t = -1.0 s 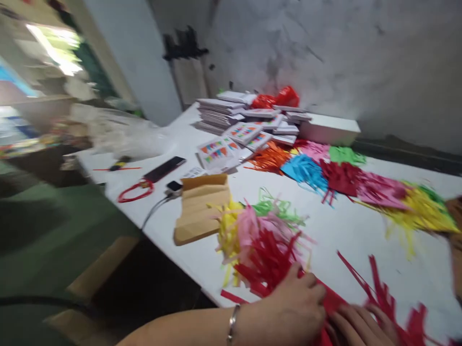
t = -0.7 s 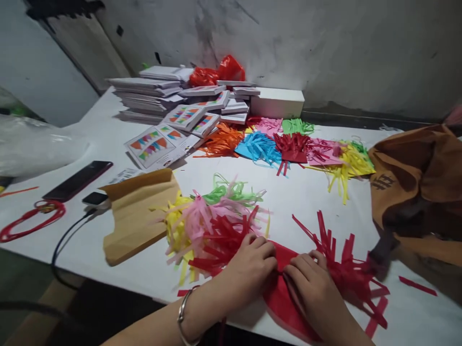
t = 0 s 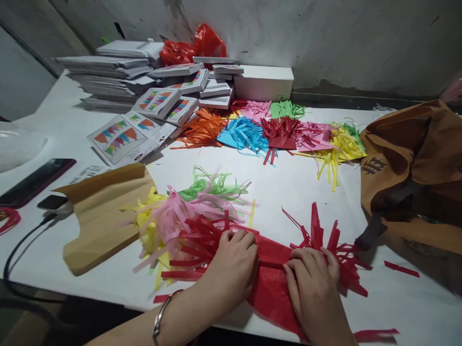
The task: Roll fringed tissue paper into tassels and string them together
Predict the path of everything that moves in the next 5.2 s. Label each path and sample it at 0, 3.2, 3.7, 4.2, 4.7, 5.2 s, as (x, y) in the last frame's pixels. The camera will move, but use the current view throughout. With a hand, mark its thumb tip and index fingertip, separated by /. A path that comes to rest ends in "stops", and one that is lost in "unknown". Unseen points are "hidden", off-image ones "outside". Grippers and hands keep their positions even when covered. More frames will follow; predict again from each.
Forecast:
red fringed tissue tassel: (273, 259) hidden hidden (313, 303) (297, 312) (291, 317)
left hand: (255, 257)/(255, 262) (394, 203)/(389, 195) outside/(425, 230) outside/(334, 334) outside outside/(292, 344)

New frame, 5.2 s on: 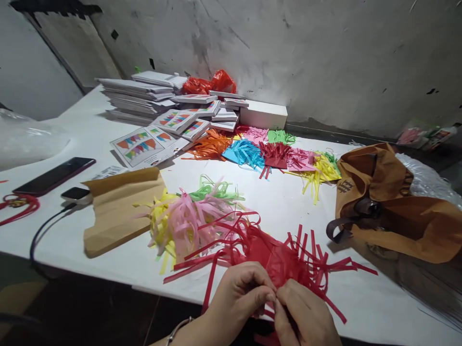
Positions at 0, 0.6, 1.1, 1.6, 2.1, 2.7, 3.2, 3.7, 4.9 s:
red fringed tissue tassel: (275, 303) (272, 299) (222, 253) (183, 216) (193, 196) stops
red fringed tissue tassel: (273, 259) (273, 259) (273, 259) (273, 260) (274, 260) (284, 269) (287, 267) (275, 267) (268, 267)
left hand: (277, 292)/(274, 301) (275, 289)/(271, 296) (253, 303)/(254, 312) (142, 188)/(140, 182) (270, 287)/(278, 260) (266, 297)/(280, 273) (267, 279)/(279, 274) (260, 275)/(266, 282) (261, 277)/(263, 283)

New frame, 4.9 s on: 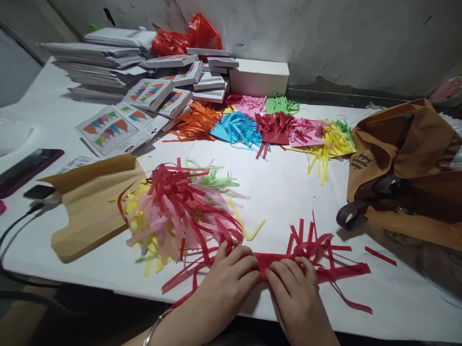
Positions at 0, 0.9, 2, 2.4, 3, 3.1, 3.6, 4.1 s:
red fringed tissue tassel: (266, 264) (257, 260) (257, 283) (259, 281) (255, 281) (252, 280) (263, 290) (269, 291)
left hand: (258, 276)/(261, 281) (247, 258)/(246, 252) (243, 279)/(253, 285) (241, 271)/(241, 281) (246, 277)/(251, 284) (248, 276)/(249, 284) (253, 275)/(249, 285) (251, 275)/(254, 282)
right hand: (278, 283)/(266, 273) (269, 272)/(260, 267) (276, 297)/(261, 286) (281, 281)/(278, 283) (265, 289)/(259, 284) (262, 287)/(256, 283) (286, 302)/(278, 303) (293, 296)/(286, 296)

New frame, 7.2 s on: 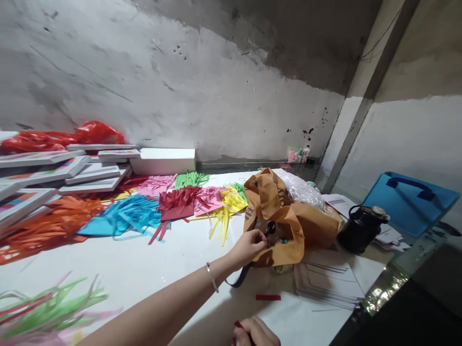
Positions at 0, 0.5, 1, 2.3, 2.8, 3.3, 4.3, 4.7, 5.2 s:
left hand: (271, 243)/(267, 245) (236, 322)/(235, 324) outside unknown

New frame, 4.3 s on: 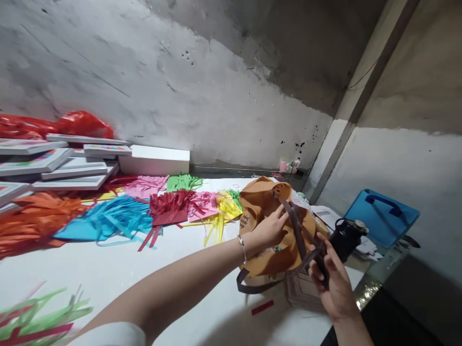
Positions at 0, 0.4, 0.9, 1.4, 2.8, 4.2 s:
left hand: (285, 233)/(296, 214) (299, 229)/(307, 211) (296, 234)/(309, 214) (292, 228)/(294, 223) (245, 242)/(248, 233) (253, 286)/(263, 277)
right hand: (323, 252)/(319, 235) (306, 245)/(317, 239) (312, 234)/(309, 234) (333, 237)/(333, 238) (284, 272)/(272, 266) (277, 286)/(279, 291)

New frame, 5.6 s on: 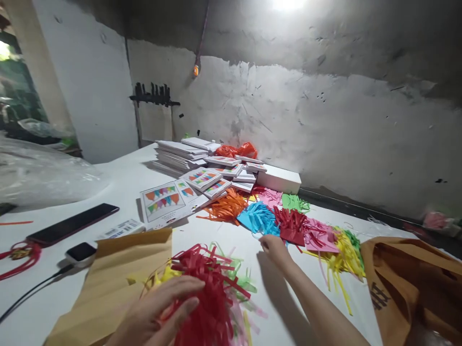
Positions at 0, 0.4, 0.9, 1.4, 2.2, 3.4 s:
blue fringed tissue sheet: (258, 218) (260, 221) (260, 219) (261, 219) (297, 228) outside
stack of blue fringed tissue: (258, 220) (258, 220) (258, 220) (261, 220) (257, 206) (286, 226)
left hand: (194, 302)/(202, 288) (205, 210)/(206, 212) (248, 228)/(247, 227) (249, 228)/(248, 227) (249, 194)/(248, 194) (329, 301)/(330, 309)
right hand: (254, 246)/(257, 241) (239, 225)/(242, 220) (251, 227)/(254, 225) (251, 229)/(253, 228) (322, 227)/(320, 225) (342, 315)/(330, 297)

